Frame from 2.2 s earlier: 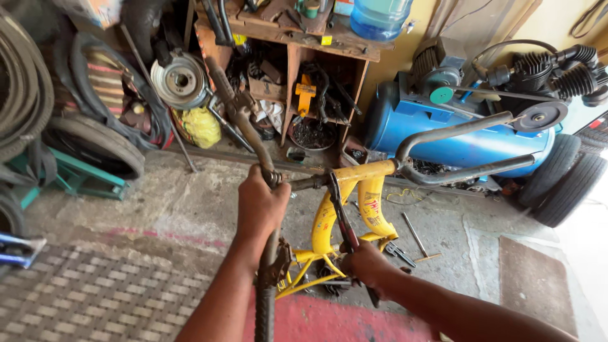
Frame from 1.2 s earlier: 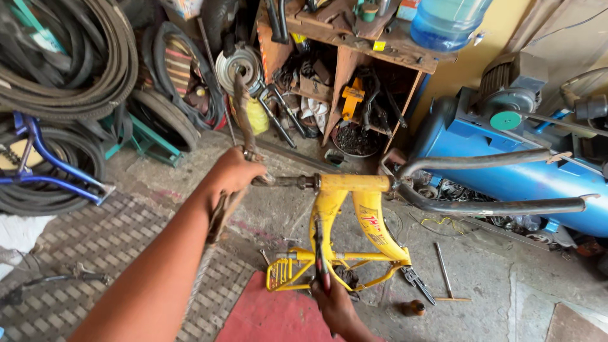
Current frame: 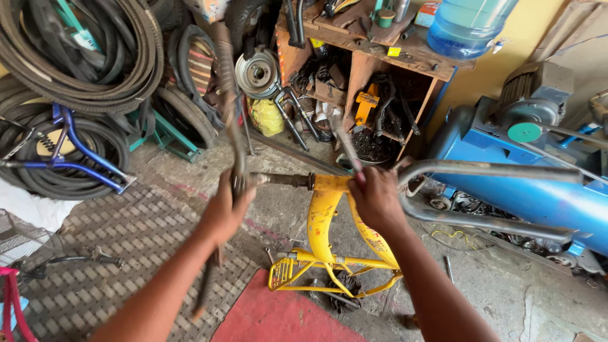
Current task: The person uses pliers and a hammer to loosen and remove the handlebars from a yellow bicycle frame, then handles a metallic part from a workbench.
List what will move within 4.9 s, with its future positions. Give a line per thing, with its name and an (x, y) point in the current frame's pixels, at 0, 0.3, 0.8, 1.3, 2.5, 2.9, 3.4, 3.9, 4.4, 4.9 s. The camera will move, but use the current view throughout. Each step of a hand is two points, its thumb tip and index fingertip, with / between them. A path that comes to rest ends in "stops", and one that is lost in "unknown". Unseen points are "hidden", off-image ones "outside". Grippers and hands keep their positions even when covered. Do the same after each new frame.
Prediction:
rusty handlebars with attached fork: (239, 179) (253, 185) (257, 179) (262, 164) (260, 172) (265, 162) (261, 165) (263, 172) stops
left hand: (253, 195)/(242, 180) (221, 246)/(223, 227) (264, 147)/(264, 165) (240, 112)/(245, 103) (189, 178)/(213, 187) (273, 175)/(257, 152) (282, 167)/(273, 165) (309, 191)/(302, 167) (311, 190)/(300, 174) (315, 193)/(307, 167)
right hand: (353, 176)/(362, 182) (342, 176)/(354, 172) (347, 175)/(359, 171) (349, 177)/(362, 173) (344, 176)/(358, 168) (346, 174)/(359, 168) (346, 175)/(358, 172) (342, 172)/(356, 167) (346, 175)/(360, 168) (353, 176)/(369, 168)

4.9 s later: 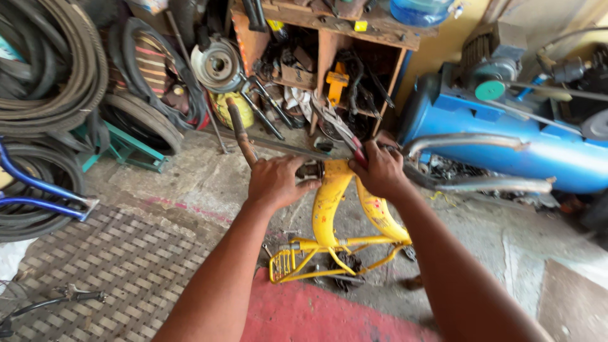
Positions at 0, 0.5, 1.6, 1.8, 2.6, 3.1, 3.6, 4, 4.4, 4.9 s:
red-handled pliers: (346, 135) (493, 197) outside outside hidden hidden hidden hidden hidden hidden
rusty handlebars with attached fork: (260, 173) (276, 161) stops
left hand: (320, 187)/(304, 160) (365, 195)/(354, 171) outside outside unknown
right hand: (353, 161)/(366, 150) (462, 229)/(477, 229) outside outside unknown

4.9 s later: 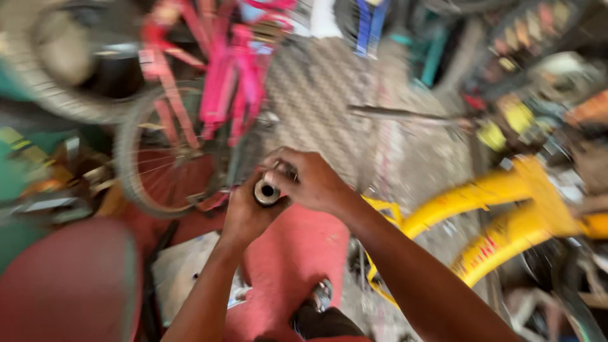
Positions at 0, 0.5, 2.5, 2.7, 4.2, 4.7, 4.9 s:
hollow metal cylinder: (268, 190) (412, 194) hidden (405, 282) (568, 220) stops
left hand: (289, 198)/(276, 177) (406, 224)/(397, 210) unknown
right hand: (269, 182)/(270, 167) (429, 228)/(432, 227) unknown

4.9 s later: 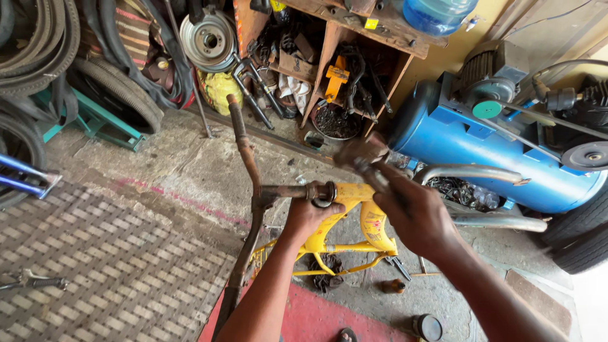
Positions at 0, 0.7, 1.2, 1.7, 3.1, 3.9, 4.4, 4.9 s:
hollow metal cylinder: (321, 199) (322, 197) (321, 207) (319, 205) (317, 217) (317, 211) (314, 219) (303, 198)
claw hammer: (382, 184) (399, 184) (382, 200) (377, 151) (349, 147) (356, 125) (353, 160) (380, 136)
left hand: (345, 208)/(332, 194) (344, 208)/(334, 194) (341, 209)/(332, 196) (336, 215)/(320, 207) (340, 221)/(316, 229) (340, 213)/(321, 219) (334, 221)/(317, 227) (317, 205)/(310, 189)
right hand: (378, 204)/(376, 170) (386, 188)/(390, 152) (380, 208)/(380, 181) (372, 156)/(373, 139) (350, 159)/(326, 149) (341, 108)/(336, 118) (356, 168)/(327, 153) (379, 148)/(365, 127)

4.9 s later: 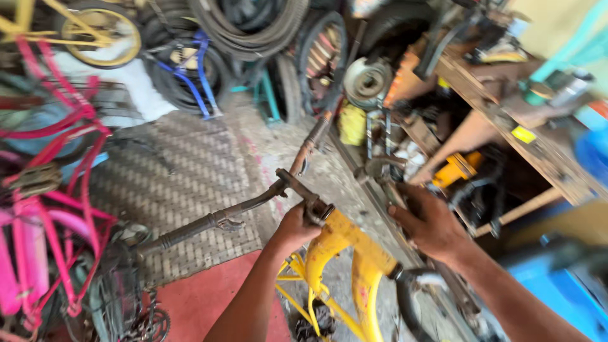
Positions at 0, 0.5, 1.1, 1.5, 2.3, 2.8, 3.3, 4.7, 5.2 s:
hollow metal cylinder: (313, 215) (329, 219) (326, 212) (317, 229) (300, 227) (306, 234) (302, 230) (304, 237) (306, 237)
claw hammer: (399, 201) (363, 240) (413, 217) (384, 228) (389, 211) (391, 206) (402, 182) (378, 200) (401, 201)
left hand: (320, 229)/(324, 213) (328, 236)/(335, 224) (325, 235)/(334, 222) (319, 243)/(321, 224) (314, 241)/(301, 231) (319, 247)/(308, 235) (315, 244)/(304, 234) (317, 244)/(308, 232) (319, 241)/(313, 237)
right hand: (387, 208)/(393, 186) (348, 247)/(363, 205) (371, 240)/(377, 237) (373, 221)/(382, 208) (380, 213)/(372, 196) (383, 221)/(366, 196) (390, 178)/(382, 176) (373, 213)/(354, 183) (388, 203)/(381, 198)

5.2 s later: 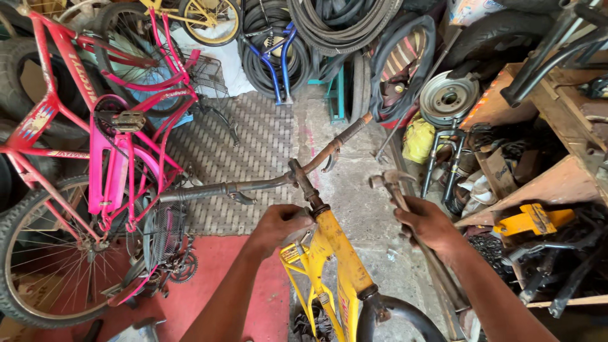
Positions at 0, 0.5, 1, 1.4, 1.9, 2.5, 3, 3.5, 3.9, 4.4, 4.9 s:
hollow metal cylinder: (299, 219) (301, 224) (304, 221) (309, 204) (345, 208) (354, 220) (347, 217) (347, 218) (345, 223) (342, 223) (348, 225)
claw hammer: (410, 217) (373, 222) (396, 205) (416, 191) (378, 254) (332, 284) (265, 274) (276, 267) (293, 260) (283, 268) (299, 270)
left hand: (309, 226)/(308, 222) (299, 201)/(308, 216) (302, 201)/(312, 215) (317, 220)/(322, 204) (343, 225)/(354, 214) (347, 231)/(359, 217) (347, 228)/(355, 218) (345, 228)/(354, 222) (341, 231)/(349, 225) (334, 233)/(347, 224) (338, 230)/(352, 224)
right hand: (394, 212)/(391, 207) (372, 216)/(374, 198) (380, 206)/(380, 193) (404, 195)/(410, 181) (360, 255)/(394, 241) (308, 287)/(321, 293) (278, 261)/(292, 260) (269, 256)/(280, 251) (280, 263)/(287, 260) (279, 256)/(295, 257) (290, 262)/(309, 269)

